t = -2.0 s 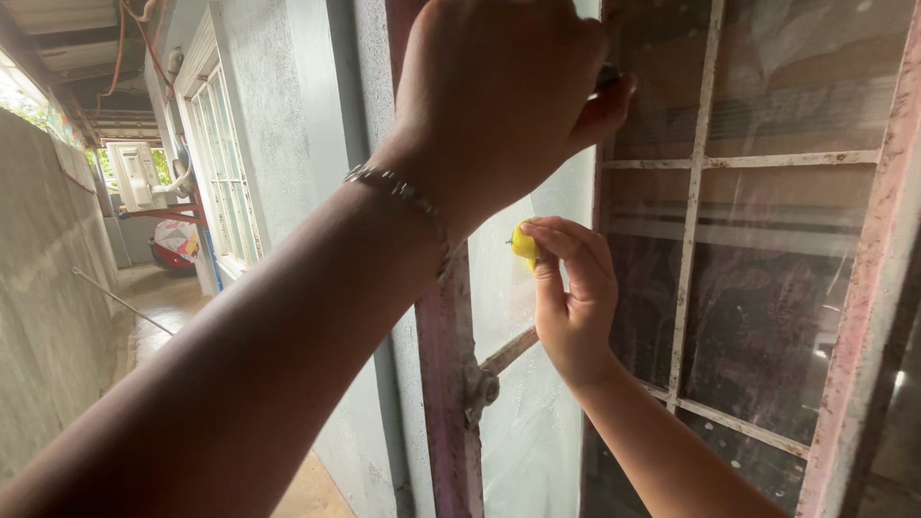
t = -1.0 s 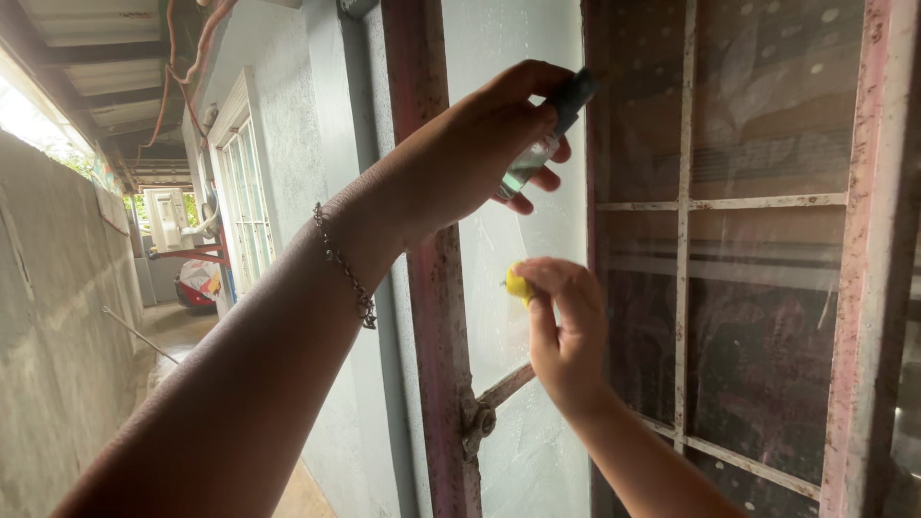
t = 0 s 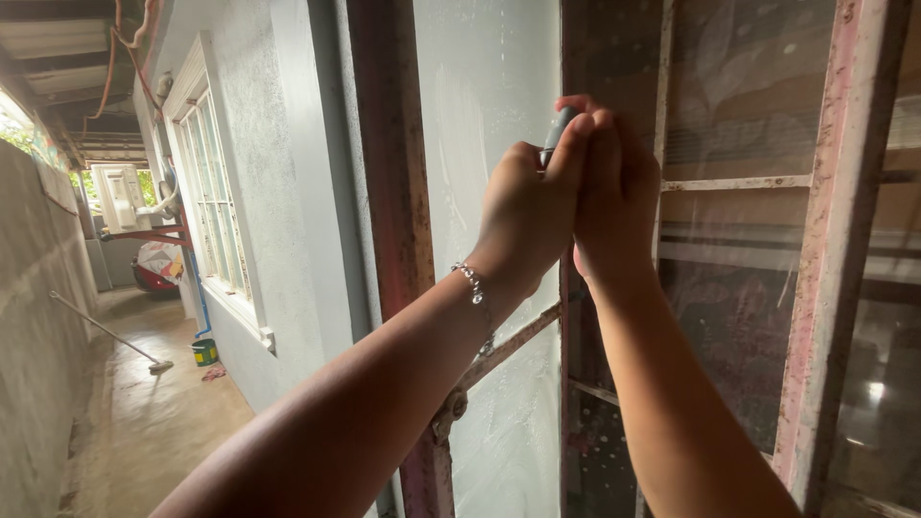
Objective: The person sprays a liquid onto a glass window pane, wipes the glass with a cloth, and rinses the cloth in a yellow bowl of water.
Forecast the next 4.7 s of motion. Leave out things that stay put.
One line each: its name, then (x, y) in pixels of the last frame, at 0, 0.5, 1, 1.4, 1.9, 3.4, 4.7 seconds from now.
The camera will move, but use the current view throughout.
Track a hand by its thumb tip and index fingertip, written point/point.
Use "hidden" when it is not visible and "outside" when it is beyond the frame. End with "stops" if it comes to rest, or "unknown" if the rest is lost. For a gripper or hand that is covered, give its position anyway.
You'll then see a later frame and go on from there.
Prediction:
small clear spray bottle with gray nozzle: (554, 145) (569, 155) (594, 176) (578, 182) (571, 183) (364, 109) (357, 89)
yellow sponge: (566, 179) (597, 142) (613, 227) hidden hidden (462, 166) outside
left hand: (584, 125)/(565, 178) (594, 171)/(568, 179) (620, 209)/(581, 169) (597, 195)/(566, 161) (583, 191)/(557, 157) (397, 110)/(392, 106) (390, 84)/(368, 37)
right hand: (605, 121)/(561, 113) (633, 128)/(584, 113) (649, 116)/(541, 185) (581, 139)/(561, 175) (571, 139)/(554, 165) (455, 177)/(470, 102) outside

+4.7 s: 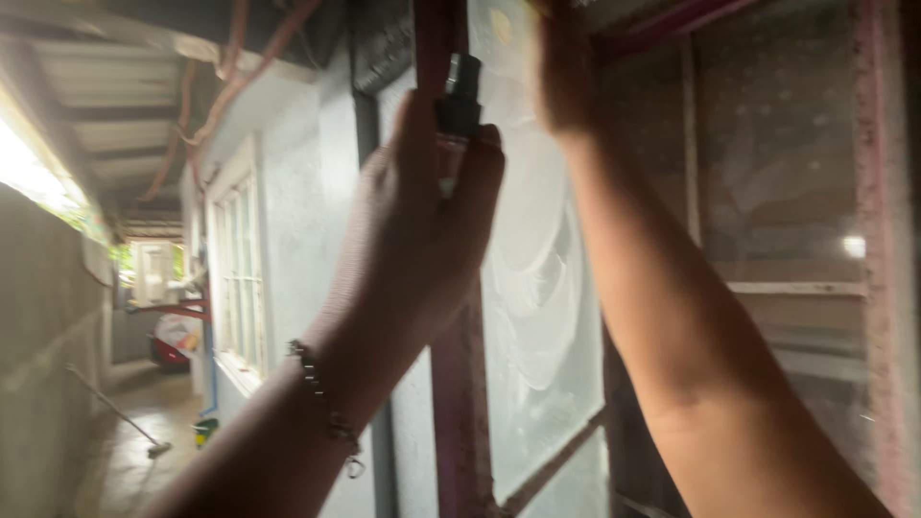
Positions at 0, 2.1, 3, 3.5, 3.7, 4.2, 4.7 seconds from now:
small clear spray bottle with gray nozzle: (453, 141) (481, 161) (420, 234) (400, 255) (419, 288) (494, 444) outside
yellow sponge: (532, 14) hidden (546, 185) (593, 255) (615, 287) (492, 458) outside
left hand: (490, 137)/(465, 94) (517, 156)/(494, 110) (455, 245)/(438, 250) (430, 254)/(429, 263) (440, 291)/(448, 291) (496, 457)/(524, 429) outside
right hand: (554, 18)/outside (573, 216)/(540, 175) (573, 161)/(596, 120) (539, 256)/(557, 201) (617, 273)/(637, 234) (506, 480)/(518, 431) outside

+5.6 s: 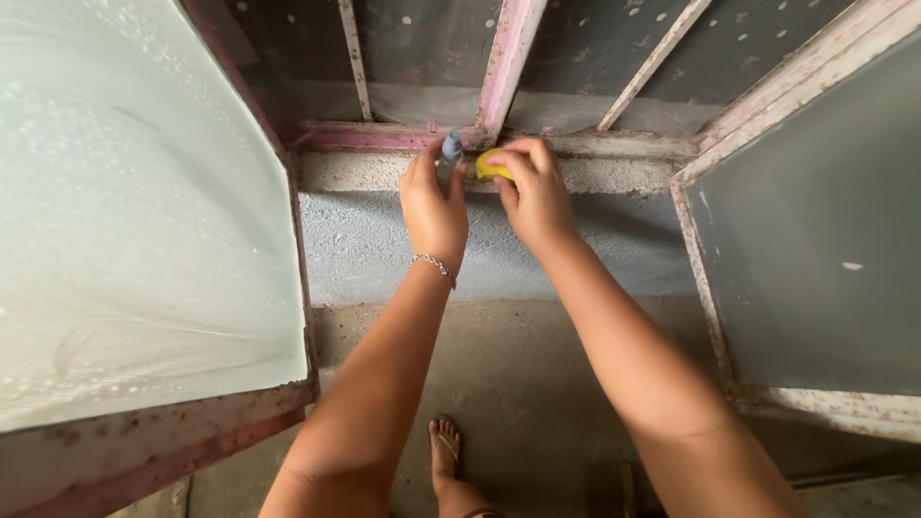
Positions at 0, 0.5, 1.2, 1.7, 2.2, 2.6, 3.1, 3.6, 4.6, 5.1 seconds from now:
small clear spray bottle with gray nozzle: (449, 158) (447, 179) hidden hidden hidden hidden hidden hidden hidden hidden
yellow sponge: (494, 164) (500, 186) hidden hidden hidden hidden hidden hidden hidden hidden
light gray cloth: (207, 386) (207, 386) (207, 386) (207, 386) (232, 385) (213, 398) (229, 388) (220, 378) (228, 390) (219, 392)
left hand: (459, 166)/(443, 141) (454, 252)/(417, 219) (147, 460)/(151, 432) (129, 430)/(129, 415) (218, 408)/(211, 392) (225, 402)/(211, 381) (210, 399)/(209, 394) (179, 390)/(187, 385) (227, 401)/(223, 386) (204, 390)/(231, 388)
right hand: (497, 180)/(492, 161) (500, 256)/(495, 256) (185, 471)/(168, 471) (189, 404)/(188, 402) (257, 386)/(251, 375) (209, 402)/(204, 393) (245, 377)/(244, 370) (243, 392)/(244, 382) (240, 380)/(232, 377) (212, 378)/(220, 373)

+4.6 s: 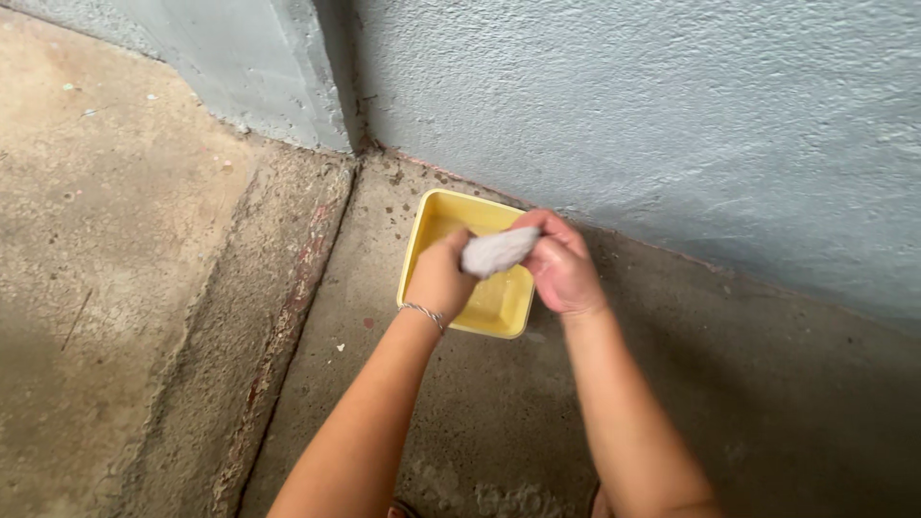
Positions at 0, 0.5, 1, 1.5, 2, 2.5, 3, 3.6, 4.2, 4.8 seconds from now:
light gray cloth: (498, 252) (483, 250) (495, 256) (487, 261) (479, 265) (471, 269) (484, 219) hidden hidden hidden
left hand: (480, 274)/(476, 243) (463, 235)/(481, 253) (491, 227)/(476, 234) (566, 312)/(569, 307) (543, 306)/(536, 300) (498, 318)/(503, 314) (479, 177)/(510, 217) (659, 273)/(686, 263) (549, 299)/(541, 292) (516, 268)/(514, 260)
right hand: (530, 241)/(520, 230) (491, 216)/(497, 214) (528, 226)/(508, 238) (455, 239)/(444, 261) (444, 233)/(441, 248) (431, 206)/(426, 212) (449, 300)/(442, 277) (522, 107)/(477, 140) (441, 200)/(447, 234) (425, 182)/(434, 204)

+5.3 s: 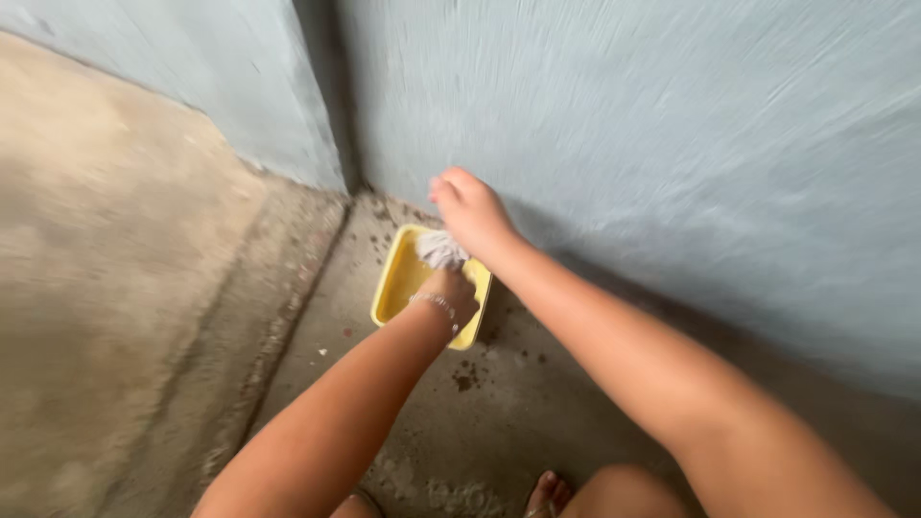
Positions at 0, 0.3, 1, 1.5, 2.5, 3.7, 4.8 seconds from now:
light gray cloth: (442, 249) (582, 119) hidden hidden hidden hidden hidden
left hand: (464, 314)/(470, 302) (555, 208)/(504, 123) unknown
right hand: (439, 187)/(438, 197) (666, 93)/(648, 19) unknown

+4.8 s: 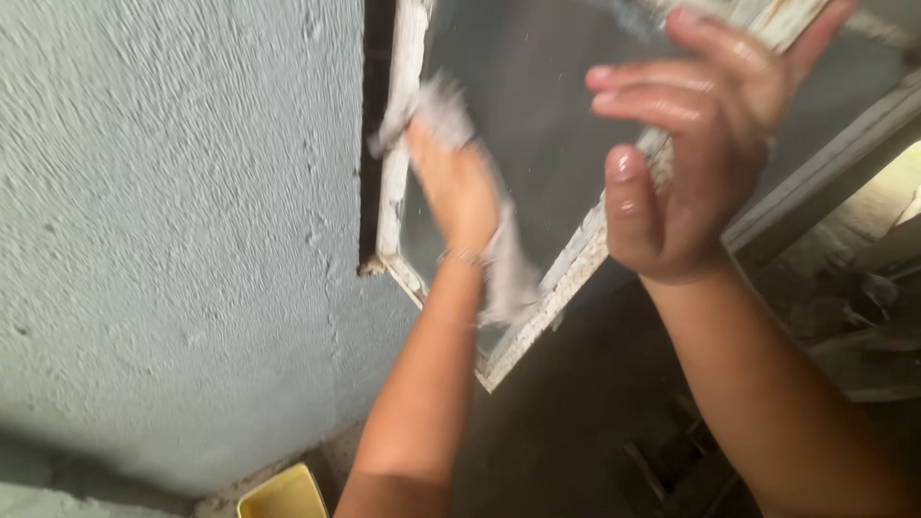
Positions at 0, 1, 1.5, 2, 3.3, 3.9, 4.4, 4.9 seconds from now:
light gray cloth: (463, 165) (522, 219) (511, 227) (445, 128) outside hidden hidden hidden
left hand: (464, 140)/(445, 109) (561, 242)/(560, 181) (538, 249)/(536, 207) (471, 126)/(475, 128) outside unknown
right hand: (617, 150)/(610, 113) (653, 127)/(653, 71) (653, 125)/(653, 70) (665, 126)/(671, 69) outside unknown

